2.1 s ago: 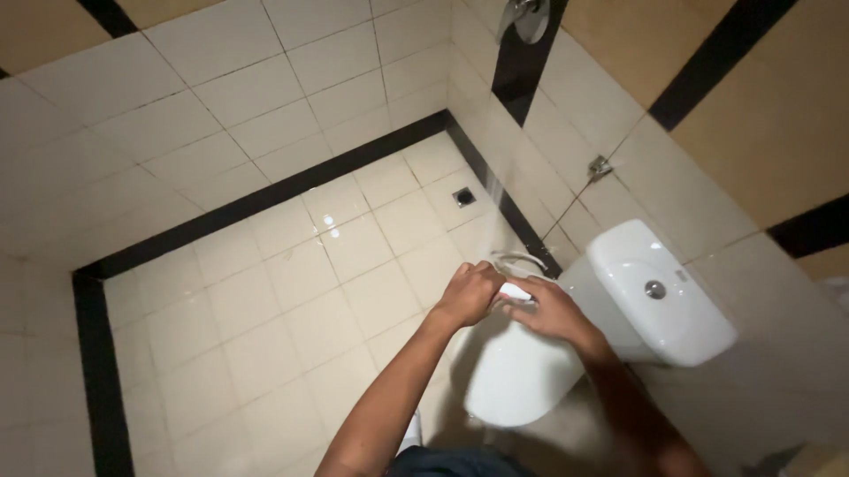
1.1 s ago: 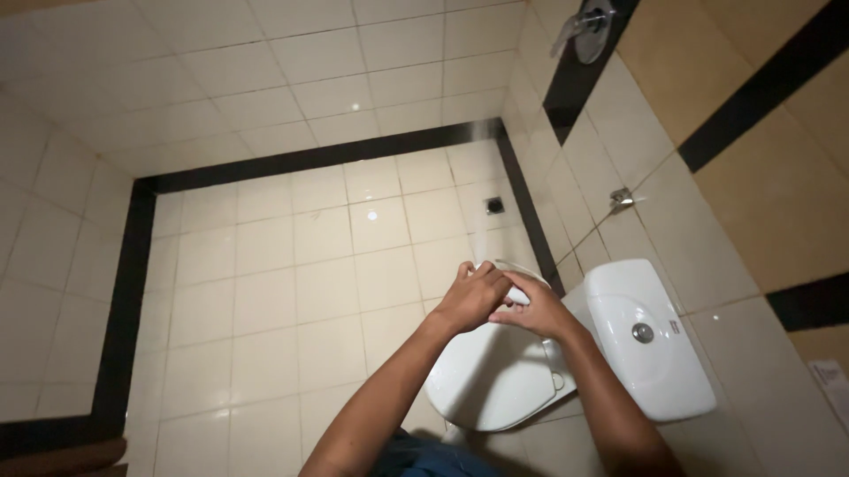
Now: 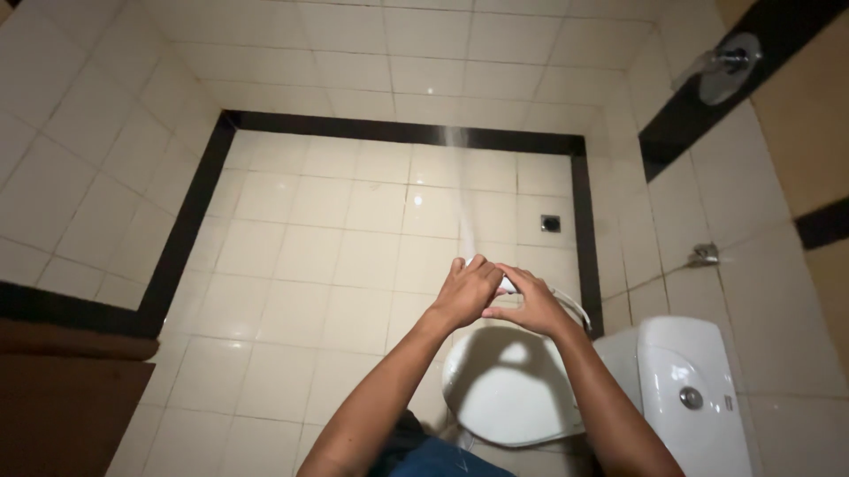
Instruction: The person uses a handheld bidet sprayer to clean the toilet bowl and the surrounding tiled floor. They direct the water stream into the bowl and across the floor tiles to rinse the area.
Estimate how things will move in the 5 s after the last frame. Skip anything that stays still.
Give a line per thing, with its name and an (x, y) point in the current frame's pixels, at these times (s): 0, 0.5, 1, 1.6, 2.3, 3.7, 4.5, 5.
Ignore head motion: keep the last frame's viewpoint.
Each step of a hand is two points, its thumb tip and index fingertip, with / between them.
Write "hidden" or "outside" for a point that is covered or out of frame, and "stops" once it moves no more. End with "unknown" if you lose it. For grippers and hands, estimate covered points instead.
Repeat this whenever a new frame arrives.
white handheld bidet sprayer: (503, 284) (465, 260) (448, 250) (439, 252) (445, 253) (408, 288) (389, 304) (384, 312)
left hand: (500, 291)/(497, 282) (465, 267)/(461, 259) (449, 259)/(444, 248) (442, 260)/(438, 249) (451, 261)/(445, 252) (411, 300)/(411, 292) (393, 314)/(391, 308) (384, 323)/(381, 315)
right hand: (485, 317)/(496, 263) (453, 293)/(460, 243) (434, 282)/(437, 236) (426, 282)/(430, 238) (446, 289)/(434, 240) (412, 310)/(398, 273) (393, 326)/(376, 292) (387, 332)/(369, 300)

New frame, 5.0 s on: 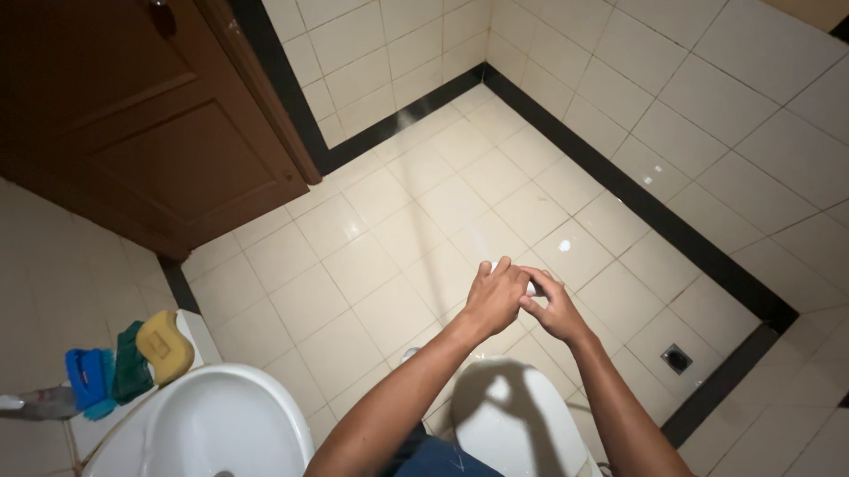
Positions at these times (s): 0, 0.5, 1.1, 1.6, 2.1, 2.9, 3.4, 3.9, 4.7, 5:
white handheld bidet sprayer: (524, 285) (522, 285) (535, 285) (550, 286) (563, 291) (574, 299) (575, 302) (579, 307) (578, 322) (578, 324)
left hand: (517, 293)/(520, 286) (512, 294)/(520, 286) (535, 294)/(535, 287) (546, 297)/(550, 293) (554, 301)/(562, 298) (566, 307)/(572, 301) (572, 309)/(574, 301) (573, 314)/(575, 308) (571, 323)/(580, 318) (569, 327)/(579, 322)
right hand: (517, 300)/(519, 267) (516, 299)/(517, 268) (527, 301)/(532, 268) (540, 303)/(548, 270) (552, 307)/(560, 274) (562, 313)/(573, 282) (562, 315)/(574, 285) (567, 318)/(577, 289) (569, 324)/(578, 300) (567, 326)/(576, 304)

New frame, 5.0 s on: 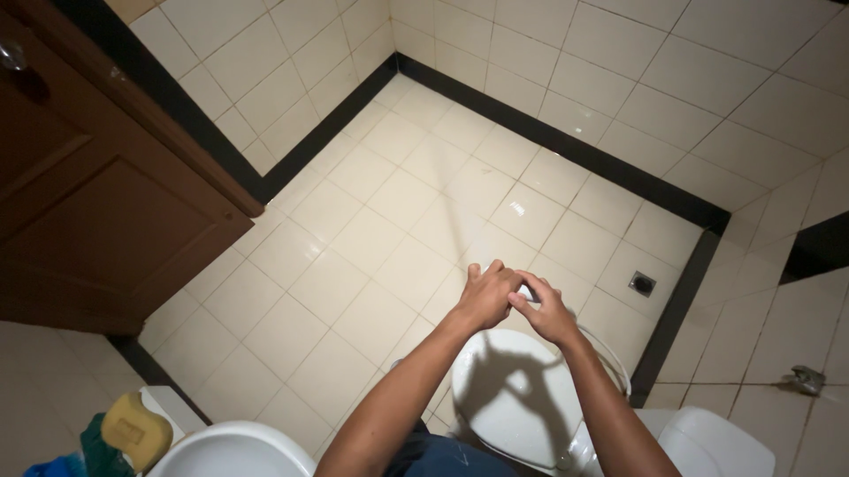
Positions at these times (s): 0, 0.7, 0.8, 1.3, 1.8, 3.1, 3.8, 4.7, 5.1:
white handheld bidet sprayer: (520, 291) (521, 297) (523, 298) (547, 306) (565, 314) stops
left hand: (511, 298)/(519, 290) (512, 302)/(521, 296) (515, 302)/(524, 296) (541, 310)/(548, 307) (548, 318)/(565, 314) (564, 313)/(565, 309) stops
right hand: (510, 297)/(516, 272) (509, 299)/(515, 279) (512, 300)/(517, 280) (535, 308)/(541, 287) (553, 315)/(560, 295) (553, 313)/(564, 291) stops

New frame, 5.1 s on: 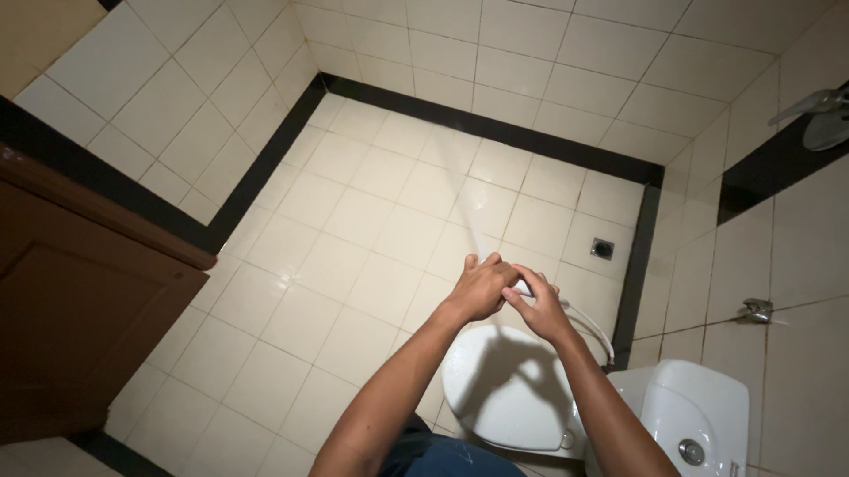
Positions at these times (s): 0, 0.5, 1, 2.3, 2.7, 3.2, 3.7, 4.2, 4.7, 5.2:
white handheld bidet sprayer: (519, 285) (529, 289) (528, 289) (505, 279) (483, 273) (463, 268) (451, 265) stops
left hand: (511, 291)/(513, 286) (518, 294)/(522, 291) (519, 294)/(523, 290) (495, 284)/(498, 282) (468, 285)/(477, 278) (451, 281)/(459, 275) (441, 278)/(449, 272) (439, 278)/(446, 272) (440, 276)/(448, 269) (444, 275)/(451, 270)
right hand: (504, 293)/(512, 267) (514, 296)/(524, 270) (514, 295)/(522, 269) (492, 287)/(498, 260) (471, 284)/(474, 258) (454, 279)/(455, 252) (443, 278)/(442, 250) stops

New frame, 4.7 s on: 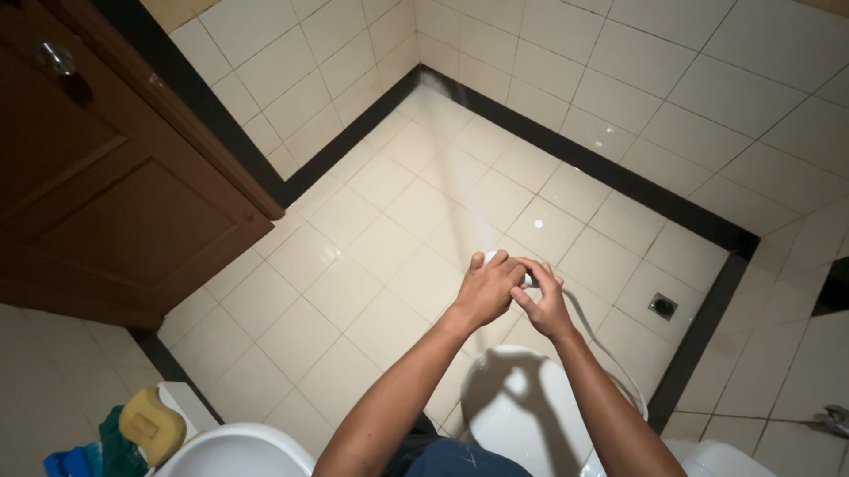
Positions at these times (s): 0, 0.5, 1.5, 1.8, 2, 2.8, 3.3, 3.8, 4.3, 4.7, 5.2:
white handheld bidet sprayer: (520, 276) (522, 277) (522, 281) (524, 284) (525, 284) (526, 289) (531, 292) (538, 295) (542, 297) (542, 293) (540, 287)
left hand: (509, 288)/(519, 283) (514, 288)/(521, 284) (513, 291)/(521, 289) (513, 293)/(523, 288) (512, 293)/(523, 290) (514, 299)/(525, 294) (515, 304)/(527, 299) (523, 303)/(534, 298) (525, 307)/(541, 301) (528, 303)/(541, 297) (528, 297)/(540, 290)
right hand: (510, 291)/(517, 261) (511, 292)/(516, 262) (512, 295)/(519, 267) (514, 297)/(521, 268) (515, 297)/(522, 268) (516, 298)/(523, 272) (520, 301)/(528, 275) (527, 301)/(533, 277) (531, 302)/(538, 281) (532, 300)/(540, 278) (529, 295)/(536, 273)

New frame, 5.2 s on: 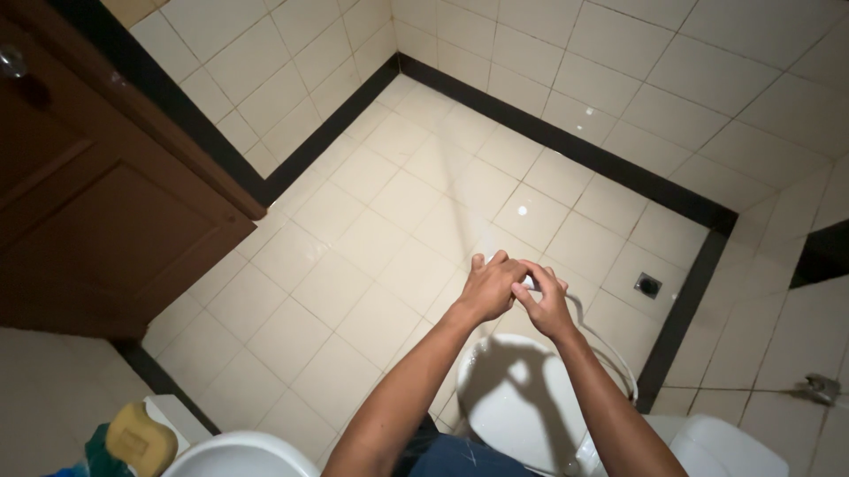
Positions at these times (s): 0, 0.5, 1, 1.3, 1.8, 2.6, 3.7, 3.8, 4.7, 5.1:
white handheld bidet sprayer: (523, 278) (509, 279) (497, 300) (491, 305) (470, 298) (445, 284) (462, 267) (462, 266) (453, 270) (451, 275)
left hand: (511, 289)/(523, 281) (501, 290)/(512, 279) (492, 312)/(489, 301) (474, 314)/(488, 297) (464, 306)/(467, 294) (439, 294)/(439, 286) (456, 273)/(457, 266) (457, 271)/(458, 264) (444, 278)/(447, 270) (440, 281)/(445, 274)
right hand: (512, 287)/(519, 264) (500, 288)/(503, 262) (494, 310)/(491, 297) (486, 315)/(484, 300) (466, 308)/(466, 299) (443, 293)/(442, 290) (459, 276)/(455, 270) (460, 276)/(456, 270) (451, 281)/(447, 272) (450, 285)/(446, 274)

